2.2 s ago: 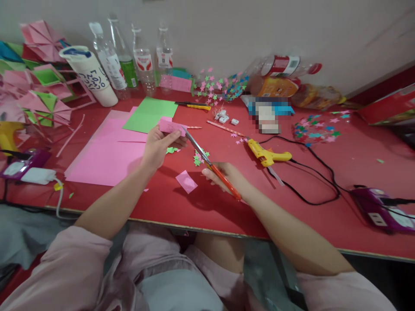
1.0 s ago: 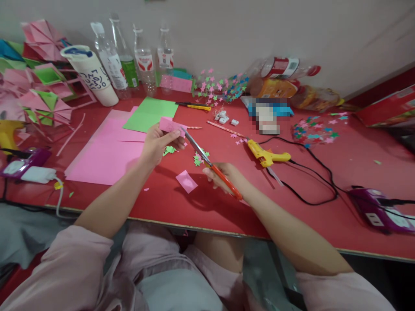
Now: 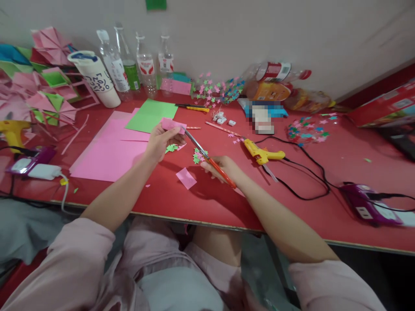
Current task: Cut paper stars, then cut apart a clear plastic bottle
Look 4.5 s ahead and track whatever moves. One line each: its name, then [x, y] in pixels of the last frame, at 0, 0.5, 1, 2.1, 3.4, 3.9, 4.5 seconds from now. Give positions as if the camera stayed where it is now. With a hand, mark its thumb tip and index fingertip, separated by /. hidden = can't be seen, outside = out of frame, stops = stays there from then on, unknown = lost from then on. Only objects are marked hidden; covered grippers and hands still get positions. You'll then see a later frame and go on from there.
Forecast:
orange-handled scissors: [209, 159] [207, 157] [204, 137] [198, 151] stops
pink paper strip: [173, 125] [172, 128] [164, 110] [165, 118] [167, 121] [167, 120] [166, 113]
left hand: [182, 126]/[181, 132] [180, 130]/[179, 133] [173, 109]/[172, 113] [174, 115]/[174, 122] [178, 117]/[177, 127] [176, 117]/[177, 126] [172, 114]/[170, 124]
right hand: [196, 163]/[206, 171] [195, 165]/[207, 168] [193, 147]/[209, 150] [186, 150]/[196, 165] [184, 150]/[193, 166] [184, 150]/[195, 165] [186, 149]/[198, 164]

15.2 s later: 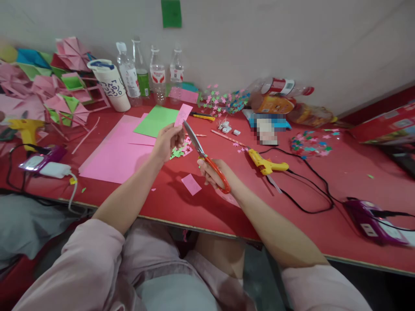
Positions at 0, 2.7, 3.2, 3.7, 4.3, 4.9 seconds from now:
pink paper strip: [184, 115] [188, 125] [188, 125] [188, 126] [189, 118] [189, 117]

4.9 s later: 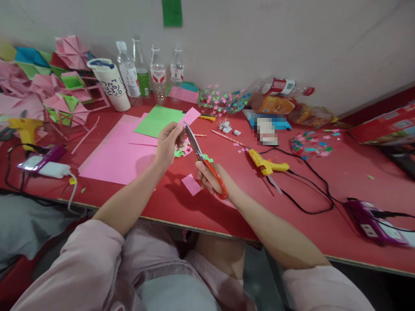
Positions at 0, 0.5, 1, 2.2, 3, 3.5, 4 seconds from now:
pink paper strip: [190, 117] [191, 119] [191, 118] [185, 126] [176, 132] [178, 125] [180, 126]
left hand: [182, 125]/[181, 135] [184, 127]/[181, 137] [184, 125]/[181, 136] [179, 121]/[177, 127] [177, 123]/[175, 128] [176, 121]/[177, 126] [179, 123]/[177, 130]

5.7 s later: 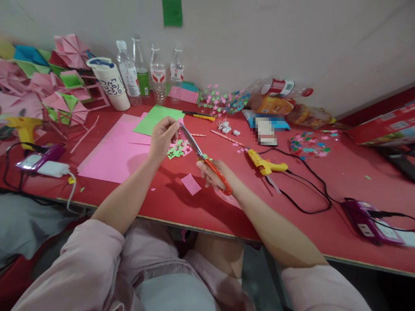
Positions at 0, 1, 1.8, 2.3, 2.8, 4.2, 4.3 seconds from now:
pink paper strip: [181, 126] [189, 128] [191, 129] stops

